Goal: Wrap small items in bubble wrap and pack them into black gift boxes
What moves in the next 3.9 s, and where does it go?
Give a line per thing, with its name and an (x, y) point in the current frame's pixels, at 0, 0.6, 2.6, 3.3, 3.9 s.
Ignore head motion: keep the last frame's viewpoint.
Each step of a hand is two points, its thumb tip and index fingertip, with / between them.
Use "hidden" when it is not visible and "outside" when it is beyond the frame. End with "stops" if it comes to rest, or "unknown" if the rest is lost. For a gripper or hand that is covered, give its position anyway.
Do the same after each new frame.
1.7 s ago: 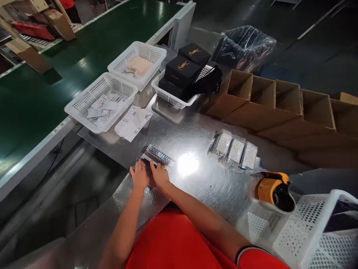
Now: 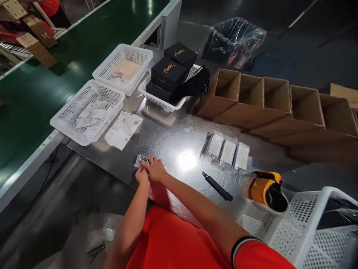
small white product box: (142, 161) (167, 168) (195, 210) (187, 214) (173, 207)
bubble wrap piece: (142, 163) (167, 170) (194, 214) (186, 220) (171, 211)
yellow tape dispenser: (268, 191) (268, 191) (213, 227) (209, 226) (221, 227)
left hand: (146, 163)/(147, 167) (167, 170)/(166, 164) (199, 241)/(197, 198) (188, 203)/(186, 192) (170, 192)/(175, 193)
right hand: (147, 173)/(142, 163) (168, 169)/(174, 157) (240, 243)/(239, 246) (239, 240)/(236, 241) (253, 238)/(243, 236)

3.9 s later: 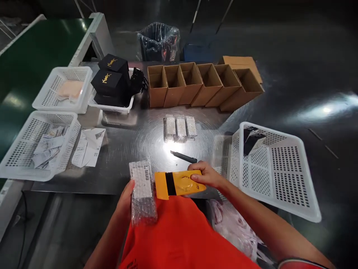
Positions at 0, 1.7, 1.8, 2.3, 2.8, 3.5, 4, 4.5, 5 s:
small white product box: (142, 188) hidden (135, 192) (137, 189) (136, 194) (140, 184) (137, 180) (148, 176) (151, 172)
bubble wrap piece: (143, 192) hidden (135, 193) (138, 191) (136, 196) (140, 185) (138, 182) (148, 179) (150, 174)
yellow tape dispenser: (179, 183) (167, 175) (167, 178) (165, 181) (172, 179) (167, 179) (163, 177) (175, 173) (200, 160)
right hand: (189, 177)/(193, 180) (171, 170)/(179, 173) (174, 171)/(183, 172) (175, 173)/(179, 174) (180, 173)/(182, 173) (173, 174)/(184, 173) (166, 173)/(176, 174) (172, 163)/(182, 166) (199, 152)/(209, 159)

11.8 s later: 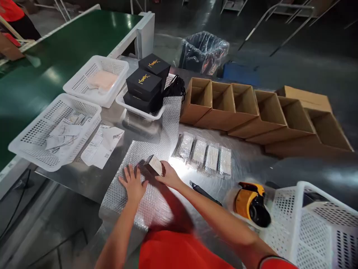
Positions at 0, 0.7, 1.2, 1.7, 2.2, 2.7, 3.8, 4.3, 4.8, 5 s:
black utility knife: (205, 194) (205, 194) (205, 194) (205, 194) (200, 187) (154, 165) (155, 161) (148, 185) (163, 216) (171, 233)
large bubble wrap sheet: (140, 183) (135, 190) (134, 186) stops
left hand: (145, 179)/(137, 166) (145, 182)/(136, 170) (145, 182)/(137, 170) (145, 181)/(136, 170) (143, 157)/(142, 152) (149, 157)/(153, 155) (152, 155)/(154, 154) (151, 156)/(152, 154) (152, 160)/(151, 154) (154, 160)/(155, 153)

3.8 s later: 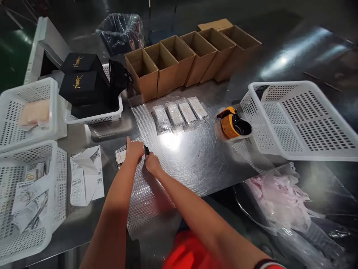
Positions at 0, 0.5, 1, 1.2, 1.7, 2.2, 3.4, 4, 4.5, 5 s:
black utility knife: (147, 152) (156, 176) (186, 190) (200, 197) (213, 149) stops
small white and dark box: (125, 155) (124, 153) (124, 152) (125, 154) (130, 155) (127, 158) (130, 155) (130, 163) (132, 164) (134, 174)
large bubble wrap sheet: (145, 191) (145, 191) (145, 191) (145, 191) (145, 191) (145, 191) (152, 186) (153, 191) (154, 191) (146, 200)
left hand: (141, 149)/(143, 147) (141, 150)/(142, 148) (145, 153)/(140, 149) (146, 152)/(143, 144) (163, 195)/(152, 182) (141, 181)/(136, 175) (136, 159)/(130, 155) (132, 167)/(131, 158) (134, 170)/(136, 164) (148, 188)/(139, 178)
right hand: (148, 156)/(148, 157) (158, 181)/(157, 181) unknown

